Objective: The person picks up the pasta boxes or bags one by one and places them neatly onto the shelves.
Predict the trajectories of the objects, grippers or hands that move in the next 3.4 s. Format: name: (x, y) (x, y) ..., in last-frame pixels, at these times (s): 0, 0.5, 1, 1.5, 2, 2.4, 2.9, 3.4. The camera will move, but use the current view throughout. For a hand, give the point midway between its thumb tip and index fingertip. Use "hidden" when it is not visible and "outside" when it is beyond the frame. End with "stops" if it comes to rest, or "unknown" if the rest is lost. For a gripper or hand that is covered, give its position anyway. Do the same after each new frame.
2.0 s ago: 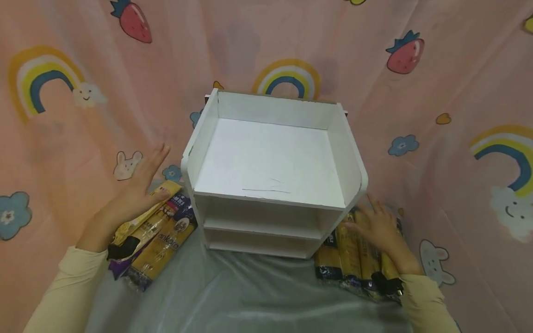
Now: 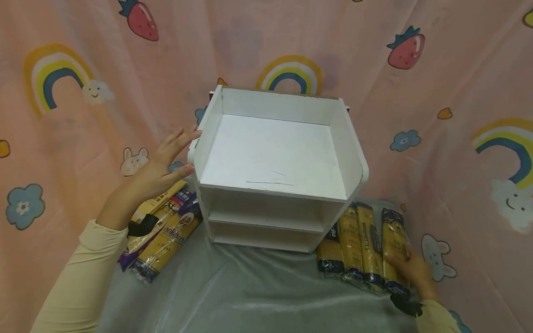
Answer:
yellow spaghetti bag with purple patterned ends: (395, 248) (393, 246) (391, 245) (391, 244) (391, 233) (391, 225) (392, 207) (396, 183)
right hand: (403, 246) (402, 246) (404, 246) (407, 244) (407, 229) (407, 216) (412, 197) (418, 177)

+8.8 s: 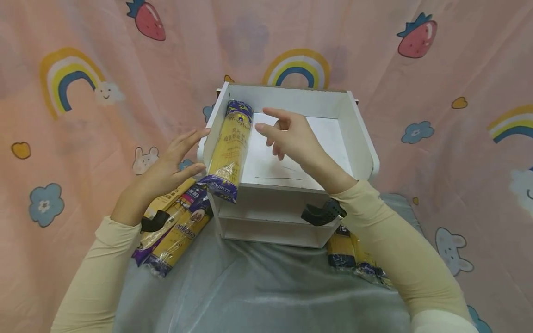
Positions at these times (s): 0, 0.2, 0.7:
right hand: (266, 118) (281, 118) (316, 110)

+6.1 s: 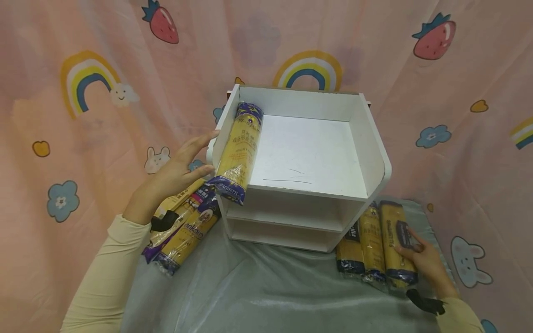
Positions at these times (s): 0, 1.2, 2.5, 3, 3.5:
spaghetti bag with navy oval label: (397, 243) (418, 196) (416, 135) (377, 126) (338, 126)
right hand: (409, 235) (429, 187) (429, 121) (391, 114) (354, 111)

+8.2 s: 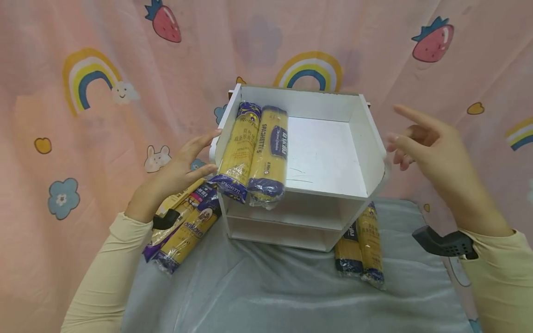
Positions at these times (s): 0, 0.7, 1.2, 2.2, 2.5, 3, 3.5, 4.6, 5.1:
right hand: (396, 123) (424, 162) (407, 191) (386, 226) (383, 232) stops

